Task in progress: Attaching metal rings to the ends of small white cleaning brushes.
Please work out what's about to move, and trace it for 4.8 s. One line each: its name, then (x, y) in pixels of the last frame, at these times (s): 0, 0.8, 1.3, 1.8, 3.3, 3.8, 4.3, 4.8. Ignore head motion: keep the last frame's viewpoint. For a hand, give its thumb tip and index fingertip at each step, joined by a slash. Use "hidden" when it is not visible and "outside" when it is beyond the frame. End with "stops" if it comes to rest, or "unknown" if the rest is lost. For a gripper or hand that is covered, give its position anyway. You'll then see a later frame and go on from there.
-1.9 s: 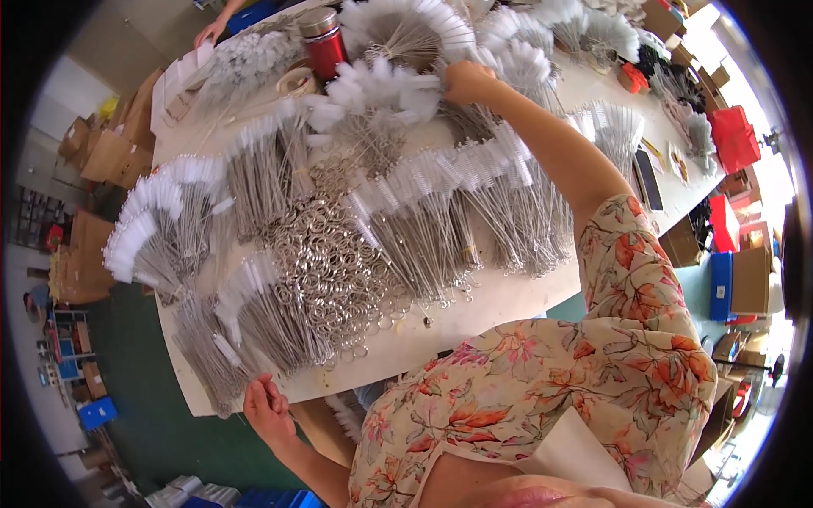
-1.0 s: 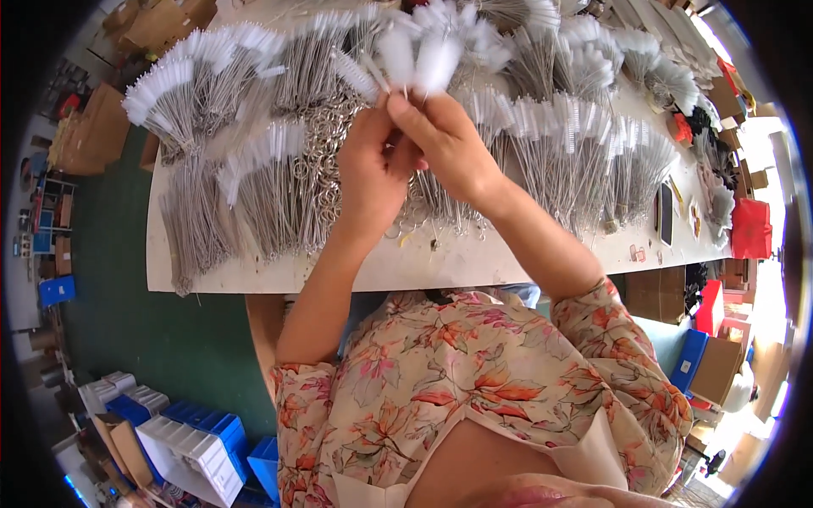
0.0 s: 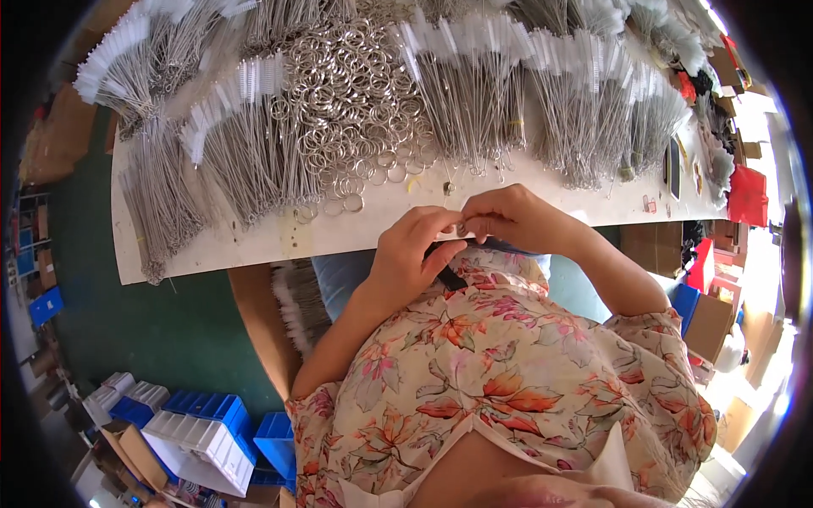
bunch of white cleaning brushes: (485, 244) (504, 189) (468, 183) (526, 177) (510, 174) (493, 192) (452, 202) (452, 214)
metal ring: hidden (387, 91) (414, 144) (416, 186) (403, 186) (406, 207) (405, 188) (399, 196)
left hand: (462, 237)/(457, 218) (389, 105)/(389, 96) (403, 141)/(409, 123) (406, 178)/(419, 157) (389, 205)/(384, 153) (403, 222)/(403, 177) (404, 200)/(396, 152) (399, 206)/(389, 162)
right hand: (474, 227)/(475, 225) (482, 164)/(473, 162) (449, 166)/(437, 165) (449, 216)/(438, 204) (439, 220)/(432, 209) (443, 246)/(435, 233) (432, 191)/(415, 194) (434, 207)/(423, 206)

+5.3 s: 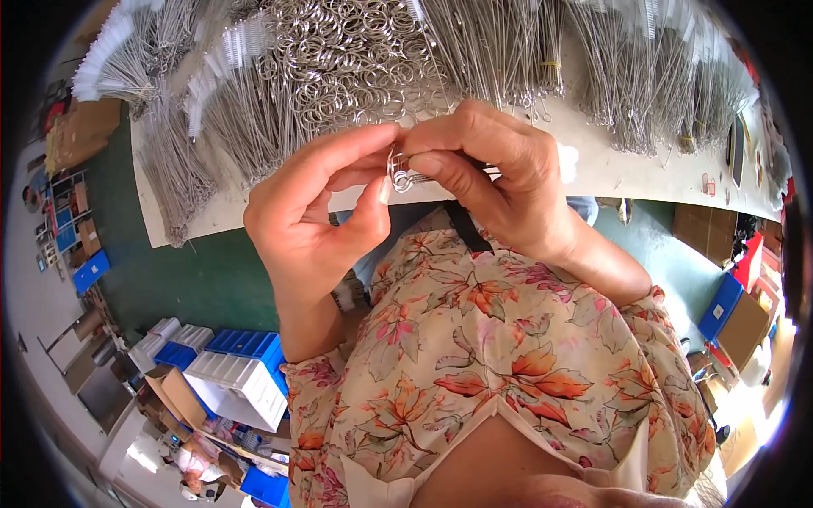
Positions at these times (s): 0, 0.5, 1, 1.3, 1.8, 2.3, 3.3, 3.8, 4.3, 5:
bunch of white cleaning brushes: (483, 170) (539, 156) (535, 160) (531, 160) (539, 161) (531, 163) stops
metal ring: (395, 163) (438, 157) (424, 178) stops
bunch of thin white cleaning brushes: hidden hidden hidden hidden hidden (517, 1) (702, 61) hidden hidden (578, 189)
left hand: (383, 177)/(377, 126) (207, 149)/(204, 133) (168, 179)/(170, 187) (159, 181)/(159, 188) (149, 118)/(155, 110) (224, 100)/(222, 110) (261, 164)/(314, 142) (282, 114)/(311, 91) (313, 72)/(351, 66) (619, 135)/(631, 122)
right hand: (422, 161)/(416, 145) (464, 157)/(453, 151) (451, 174)/(440, 168) (452, 176)/(439, 169) (459, 181)/(440, 172) (519, 2)/outside (697, 52)/(694, 52) unknown

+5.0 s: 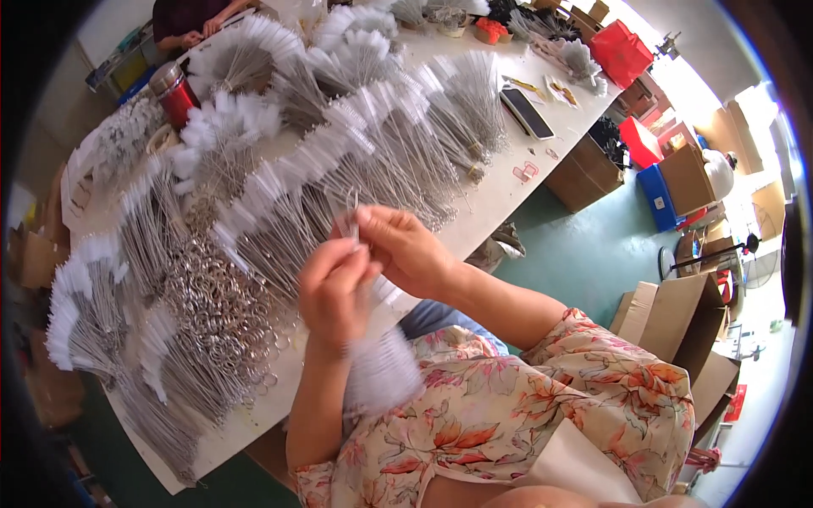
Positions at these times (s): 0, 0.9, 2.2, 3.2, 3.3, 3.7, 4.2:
bunch of white cleaning brushes: (379, 297) (379, 297) (330, 378) (316, 375) (316, 374) (318, 376) (313, 384)
metal ring: (308, 361) (308, 361) (289, 388) (276, 377) (274, 374) (274, 368) (268, 374)
bunch of thin white cleaning brushes: (371, 311) (427, 329) (322, 375) (302, 367) (298, 369) (310, 376) (308, 384)
left hand: (369, 258)/(366, 245) (407, 334)/(396, 318) (292, 394)/(271, 368) (285, 379)/(254, 355) (282, 376)/(250, 353) (275, 367)/(259, 347) (256, 374)/(258, 360)
right hand: (366, 209)/(342, 227) (414, 321)/(419, 325) (318, 367)/(315, 367) (294, 354)/(289, 351) (290, 359)/(283, 356) (297, 360)/(293, 354) (295, 372)/(291, 367)

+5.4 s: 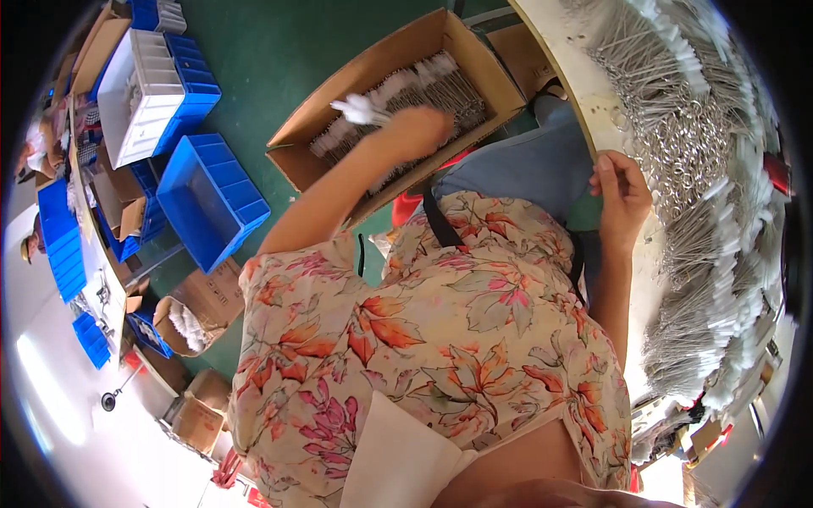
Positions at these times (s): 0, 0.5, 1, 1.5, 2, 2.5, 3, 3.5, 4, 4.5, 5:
bunch of white cleaning brushes: hidden hidden hidden hidden hidden (754, 195) (745, 326) (741, 332) (752, 253) (782, 286) (760, 224)
left hand: (440, 132)/(439, 130) (384, 186)/(386, 181) unknown
right hand: (603, 160)/(600, 153) (607, 161)/(605, 157) (680, 237)/(680, 231) (696, 269)/(697, 266) (748, 241)/(748, 240) (751, 195)/(749, 194) (746, 325)/(744, 325) (741, 331)/(736, 334) (744, 253)/(744, 248) (774, 287)/(769, 290) (775, 270)/(775, 238)

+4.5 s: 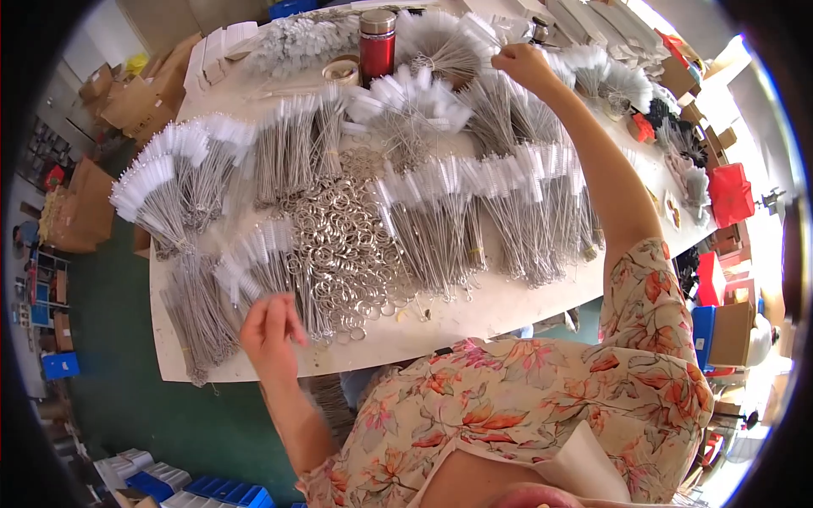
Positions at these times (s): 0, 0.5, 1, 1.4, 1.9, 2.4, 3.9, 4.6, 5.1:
bunch of white cleaning brushes: (493, 48) (376, 235) (448, 281) (442, 331) (529, 297) (423, 276) (416, 301) (434, 293) (487, 305)
metal ring: hidden hidden hidden hidden (358, 225) (381, 251) (375, 291) (365, 293) (424, 326)
left hand: (276, 301)/(290, 299) (366, 235)/(366, 223) (395, 295)/(381, 268) (412, 344)/(405, 310) (361, 239)/(363, 232) (370, 254)/(372, 245) (369, 298)/(368, 271) (358, 296)/(362, 270) (186, 304)/(180, 308)
right hand: (495, 66)/(502, 71) (412, 217)/(387, 202) (424, 246)/(412, 256) (420, 328)/(417, 332) (471, 312)/(472, 309) (397, 265)/(391, 268) (392, 302)/(390, 304) (386, 294)/(379, 287) (445, 326)/(431, 320)

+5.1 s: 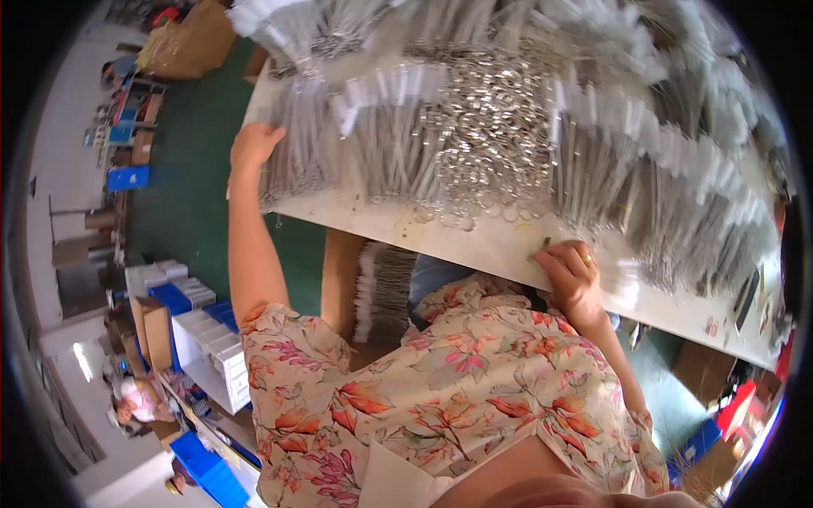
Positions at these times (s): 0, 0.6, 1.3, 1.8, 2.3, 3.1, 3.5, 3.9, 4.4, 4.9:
bunch of white cleaning brushes: (597, 273) (575, 267) (575, 267) (575, 267) (575, 267) (575, 267) (575, 267) (580, 268) (587, 269) (564, 269)
bunch of thin white cleaning brushes: hidden (557, 135) (689, 207) (777, 233) (777, 233) (587, 266) (607, 259) (604, 280) (688, 345) (605, 269)
left hand: (276, 132)/(267, 135) (247, 124)/(251, 122) (367, 117)/(359, 123) (332, 67)/(333, 58) (428, 79)/(444, 83) (607, 222)/(618, 206) (608, 263)/(630, 97) (592, 276)/(590, 246) (524, 253)/(520, 244) (526, 245)/(541, 239)
right hand: (553, 269)/(544, 255) (557, 154)/(563, 152) (683, 212)/(689, 213) (774, 232)/(769, 223) (772, 231)/(774, 232) (641, 179)/(619, 165) (584, 208)/(574, 222) (594, 260)/(585, 267) (652, 304)/(659, 314) (541, 271)/(545, 261)

